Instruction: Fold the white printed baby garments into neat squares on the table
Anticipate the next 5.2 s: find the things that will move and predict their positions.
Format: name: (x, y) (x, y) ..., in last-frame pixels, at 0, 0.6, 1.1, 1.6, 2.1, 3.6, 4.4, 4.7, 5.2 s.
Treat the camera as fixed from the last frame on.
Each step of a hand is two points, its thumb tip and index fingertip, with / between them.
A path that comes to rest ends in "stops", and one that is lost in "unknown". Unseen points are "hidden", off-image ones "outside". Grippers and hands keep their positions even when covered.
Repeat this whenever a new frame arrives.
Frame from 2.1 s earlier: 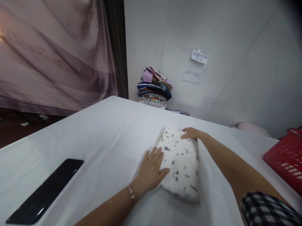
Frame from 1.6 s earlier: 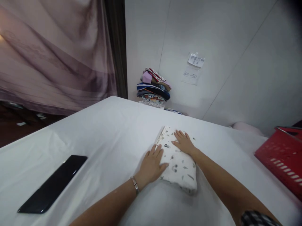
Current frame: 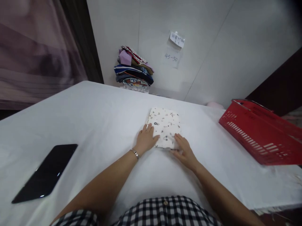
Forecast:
folded white printed baby garment: (164, 128) (165, 128) (165, 130) (165, 131) (165, 132) (164, 131) (181, 144) (185, 147) (185, 148)
left hand: (158, 135)/(154, 128) (157, 135)/(153, 128) (156, 135)/(153, 128) (156, 135)/(153, 128) (156, 136)/(152, 128) (147, 126)/(143, 124) (180, 158)/(178, 160) (202, 169)/(197, 174) (176, 136)/(173, 127)
right hand: (174, 149)/(175, 135) (180, 147)/(180, 137) (182, 151)/(178, 143) (171, 115)/(176, 109) (163, 116)/(168, 111) (181, 134)/(183, 131) (202, 140)/(203, 132) (209, 144)/(209, 141) (210, 141)/(204, 141)

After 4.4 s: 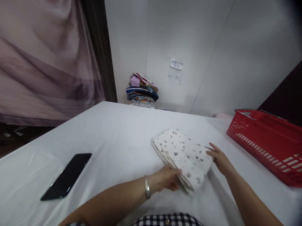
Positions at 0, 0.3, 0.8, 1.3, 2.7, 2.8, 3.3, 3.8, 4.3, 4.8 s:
folded white printed baby garment: (184, 156) (187, 158) (188, 160) (188, 159) (186, 160) (186, 160) (187, 160) (187, 161) (188, 159) (188, 158)
left hand: (181, 169)/(180, 173) (201, 180)/(198, 187) (178, 147)/(175, 138) (178, 148)/(175, 139) (178, 148)/(176, 140) (178, 149)/(176, 140) (165, 135)/(164, 135) (167, 140)/(165, 141) (164, 142)/(162, 144) (158, 144)/(157, 148)
right hand: (205, 151)/(207, 144) (213, 156)/(215, 153) (213, 153)/(210, 153) (211, 152)/(215, 150) (188, 147)/(191, 138) (184, 148)/(186, 138) (182, 151)/(183, 142) (182, 151)/(183, 142) (184, 161)/(181, 148) (181, 168)/(177, 155)

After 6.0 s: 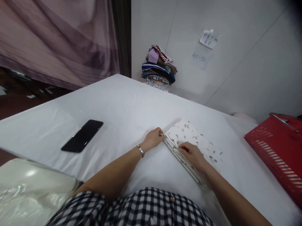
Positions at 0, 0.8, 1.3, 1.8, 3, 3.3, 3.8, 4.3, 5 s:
left hand: (165, 137)/(163, 135) (166, 136)/(163, 134) (166, 138)/(163, 135) (166, 137)/(163, 135) (166, 137)/(163, 134) (168, 139)/(165, 138) (167, 138)/(165, 139) (164, 133)/(163, 138) (167, 130)/(166, 137)
right hand: (180, 149)/(179, 150) (179, 149)/(178, 150) (177, 146)/(177, 148) (177, 146)/(177, 149) (179, 143)/(179, 146) (179, 142)/(180, 146) (180, 142)/(180, 146) (177, 145)/(178, 148) (175, 145)/(176, 147)

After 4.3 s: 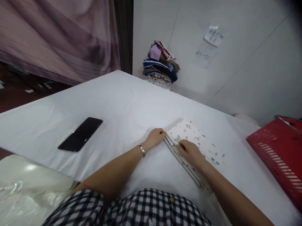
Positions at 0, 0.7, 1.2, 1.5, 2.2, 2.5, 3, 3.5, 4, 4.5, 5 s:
left hand: (165, 133)/(164, 138) (168, 130)/(167, 137) (168, 134)/(166, 133) (167, 134)/(166, 133) (166, 136)/(165, 136) (167, 136)/(165, 136) (169, 134)/(169, 128) (168, 134)/(170, 129) (169, 136)/(167, 133) (167, 135)/(166, 137) (166, 135)/(165, 137)
right hand: (178, 146)/(179, 149) (176, 145)/(177, 148) (181, 141)/(182, 144) (180, 142)/(181, 145) (183, 141)/(183, 144) (177, 144)/(178, 146) (175, 145)/(176, 146) (177, 143)/(178, 146) (178, 143)/(180, 146) (177, 143)/(179, 145) (173, 146)/(176, 145)

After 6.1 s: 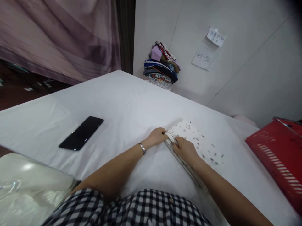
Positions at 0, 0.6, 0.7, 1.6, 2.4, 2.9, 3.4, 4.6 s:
right hand: (175, 143)/(176, 144) (171, 145)/(173, 142) (172, 144)/(173, 141) (172, 137)/(173, 140) (169, 137)/(172, 139) (169, 136)/(172, 139) (170, 136)/(174, 140) (173, 137)/(175, 138)

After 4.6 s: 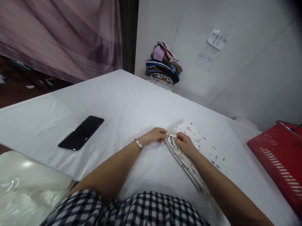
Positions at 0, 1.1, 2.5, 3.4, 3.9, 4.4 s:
left hand: (170, 136)/(170, 137) (172, 135)/(168, 134) (170, 138)/(169, 142) (170, 135)/(166, 142) (170, 134)/(163, 141) (176, 132)/(168, 125)
right hand: (174, 138)/(176, 140) (173, 137)/(177, 141) (172, 139)/(173, 140) (172, 143)/(168, 135) (186, 157)/(179, 152) (221, 181)/(222, 170)

